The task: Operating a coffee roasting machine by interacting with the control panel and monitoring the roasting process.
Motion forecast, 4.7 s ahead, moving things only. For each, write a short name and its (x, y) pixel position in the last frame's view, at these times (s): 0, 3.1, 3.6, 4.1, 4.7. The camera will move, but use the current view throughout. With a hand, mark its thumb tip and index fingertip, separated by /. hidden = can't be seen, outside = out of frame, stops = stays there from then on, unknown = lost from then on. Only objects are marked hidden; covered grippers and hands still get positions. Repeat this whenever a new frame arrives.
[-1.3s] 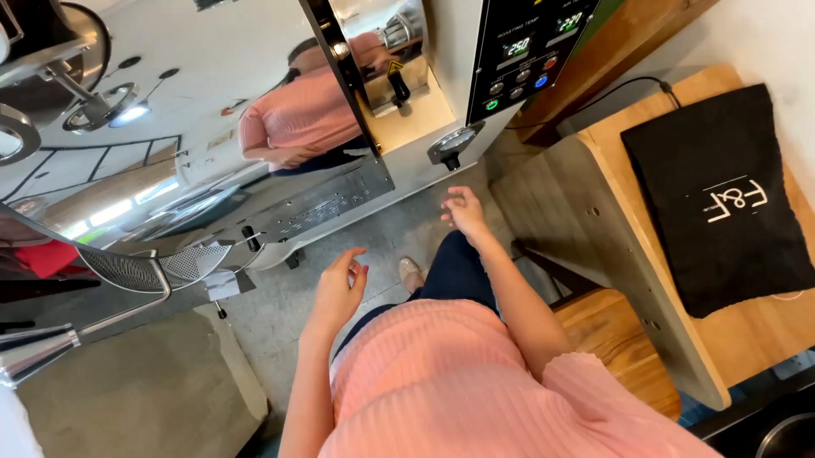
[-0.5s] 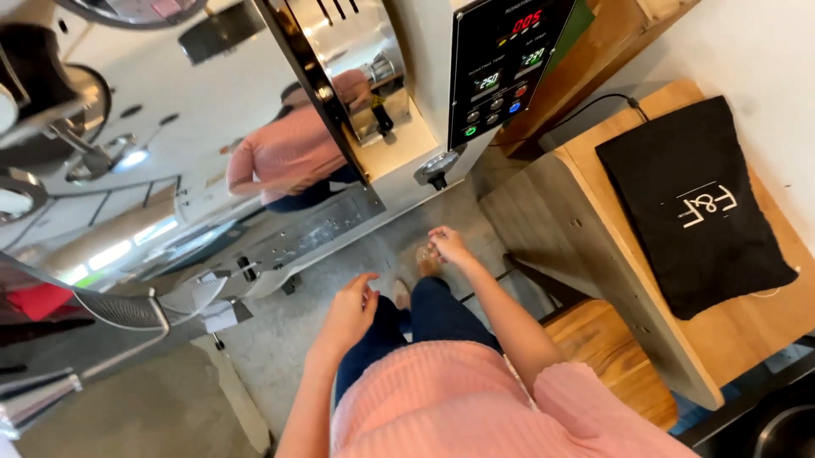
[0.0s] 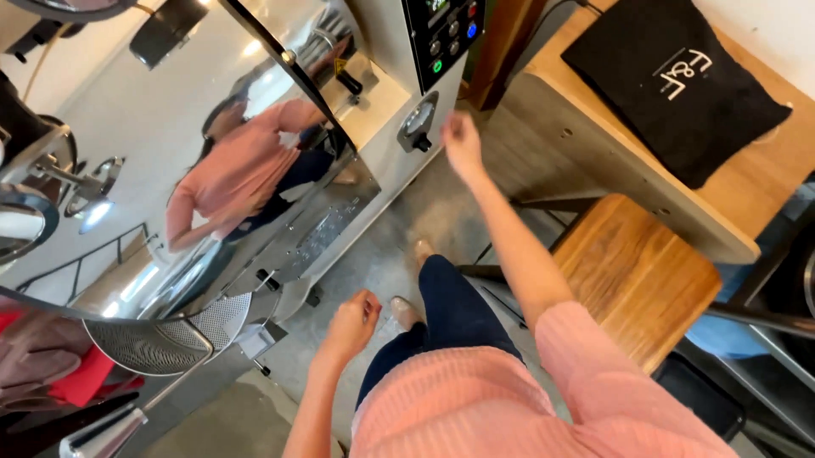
right hand: (447, 128)/(448, 119) (430, 136)/(423, 150) (430, 134)/(442, 134) (439, 120)/(450, 104) (447, 243)/(438, 243)

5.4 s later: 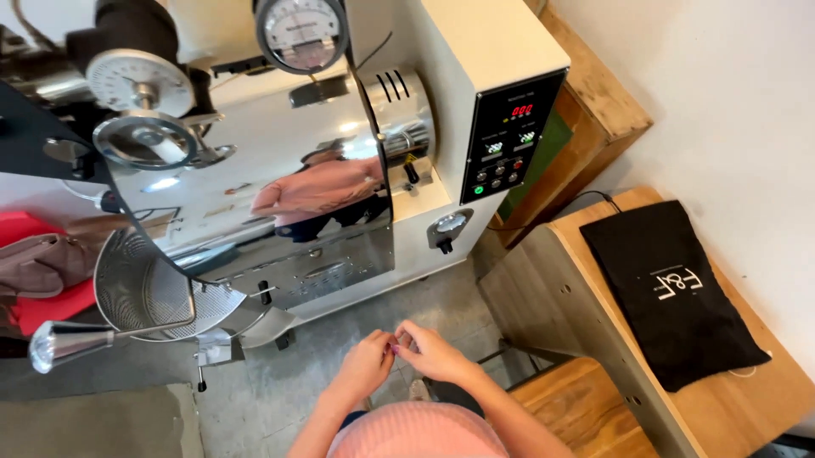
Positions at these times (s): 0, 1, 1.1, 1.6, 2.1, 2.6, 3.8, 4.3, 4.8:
left hand: (391, 349)/(393, 352) (227, 195)/(136, 160) (212, 179)/(111, 134) (207, 163)/(107, 116) (181, 147)/(123, 113) (190, 151)/(132, 114) (186, 153)/(151, 117) (122, 250)/(66, 227) (80, 323)/(80, 316)
right hand: (395, 347)/(399, 345) (370, 348)/(368, 336) (369, 345)/(366, 333) (348, 347)/(347, 340) (297, 308)/(292, 302) (218, 195)/(219, 150) (196, 150)/(186, 137) (212, 173)/(210, 153) (182, 293)/(171, 293)

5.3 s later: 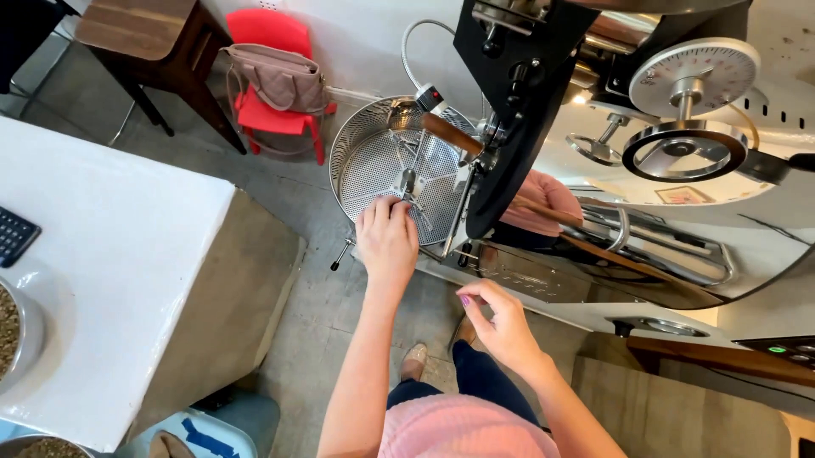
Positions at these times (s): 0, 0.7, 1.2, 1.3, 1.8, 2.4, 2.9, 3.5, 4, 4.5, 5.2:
left hand: (404, 212)/(406, 210) (405, 214)/(408, 211) (392, 198)/(408, 199) (379, 174)/(397, 181) (437, 87)/(418, 96) (439, 83)/(414, 91) (442, 79)/(416, 87) (444, 80)/(422, 88) (440, 76)/(419, 82) (426, 74)/(420, 87) (348, 184)/(345, 172)
right hand: (465, 298)/(458, 296) (474, 309)/(466, 308) (401, 234)/(412, 207) (386, 218)/(394, 199) (366, 206)/(380, 198) (367, 203)/(380, 196) (370, 201)/(383, 195) (372, 204)/(383, 197) (362, 198)/(376, 191) (371, 210)/(385, 203) (375, 246)/(396, 215)

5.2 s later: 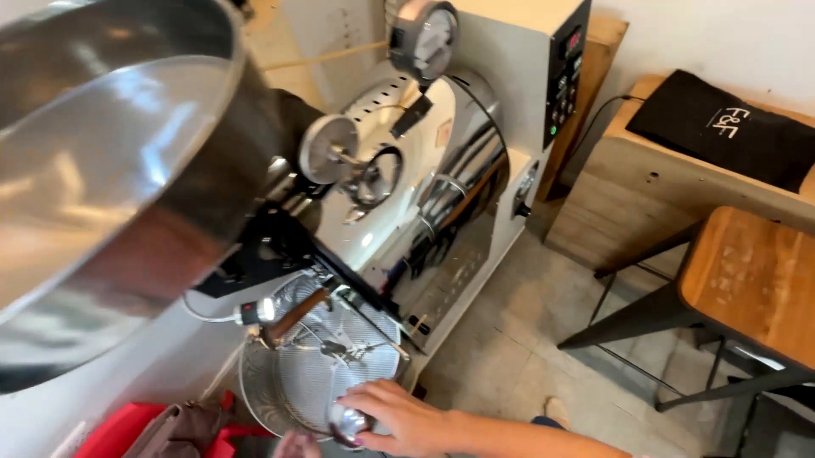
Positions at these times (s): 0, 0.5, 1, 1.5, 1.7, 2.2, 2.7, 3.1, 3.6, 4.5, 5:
left hand: (299, 428)/(286, 427) (528, 328)/(529, 318) (552, 252)/(555, 246) (572, 235)/(571, 222) (573, 238)/(569, 226) (596, 256)/(574, 235) (595, 258)/(581, 243) (598, 259)/(575, 238) (602, 257)/(566, 225) (614, 258)/(580, 254) (610, 265)/(578, 260)
right hand: (357, 440)/(338, 405) (555, 316)/(538, 305) (573, 229)/(563, 229) (585, 168)/(578, 167) (593, 150)/(586, 148) (601, 160)/(594, 156) (599, 173)/(593, 171) (603, 172)/(596, 169) (608, 174)/(598, 147) (609, 167)/(602, 141) (581, 115)/(578, 92)

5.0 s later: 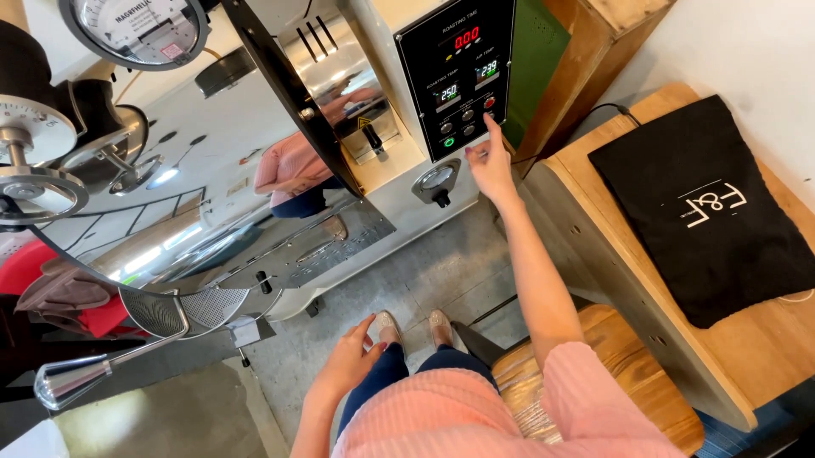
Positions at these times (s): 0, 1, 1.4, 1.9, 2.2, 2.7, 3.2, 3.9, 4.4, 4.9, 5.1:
left hand: (383, 343)/(374, 316) (379, 341)/(370, 315) (375, 340)/(366, 314) (382, 338)/(374, 312) (379, 336)/(371, 310) (381, 334)/(372, 308) (382, 334)/(373, 309) (380, 336)/(372, 311) (379, 338)/(371, 312) (380, 333)/(375, 310) (381, 327)/(380, 306)
right hand: (469, 149)/(485, 114) (445, 111)/(461, 58) (451, 107)/(462, 56) (450, 111)/(462, 56) (447, 113)/(462, 57) (450, 112)/(463, 57) (451, 112)/(462, 57) (450, 118)/(462, 57) (449, 118)/(462, 58) (446, 144)/(467, 87) (458, 176)/(478, 130)

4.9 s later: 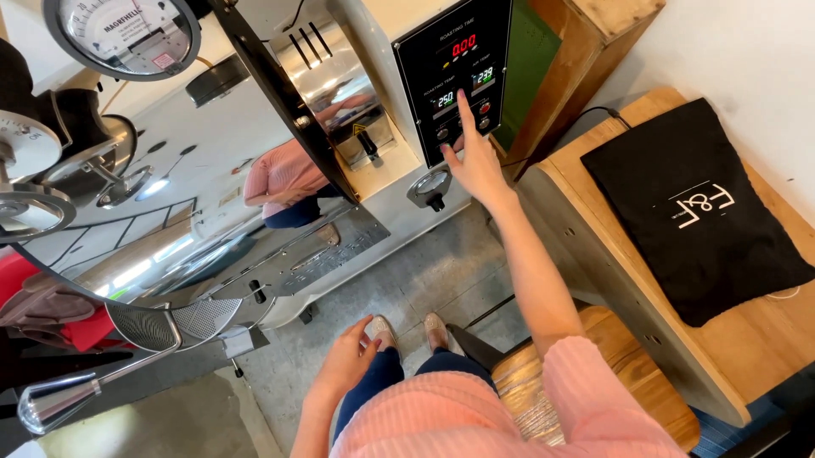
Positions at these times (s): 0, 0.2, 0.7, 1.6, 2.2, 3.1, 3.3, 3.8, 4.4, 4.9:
left hand: (379, 339)/(372, 316) (379, 333)/(377, 312) (362, 298)/(372, 279) (357, 259)/(365, 246) (361, 303)/(364, 288) (353, 327)/(353, 317) (340, 331)/(340, 327) (331, 299)/(332, 298) (318, 345)/(318, 343) (313, 369)/(311, 369)
right hand: (442, 148)/(463, 91) (454, 180)/(473, 134) (475, 160)/(486, 131) (464, 156)/(485, 124) (463, 157)/(482, 124) (427, 174)/(440, 131) (427, 176)/(442, 134) (425, 175)/(444, 137) (461, 158)/(484, 119) (457, 164)/(482, 121)

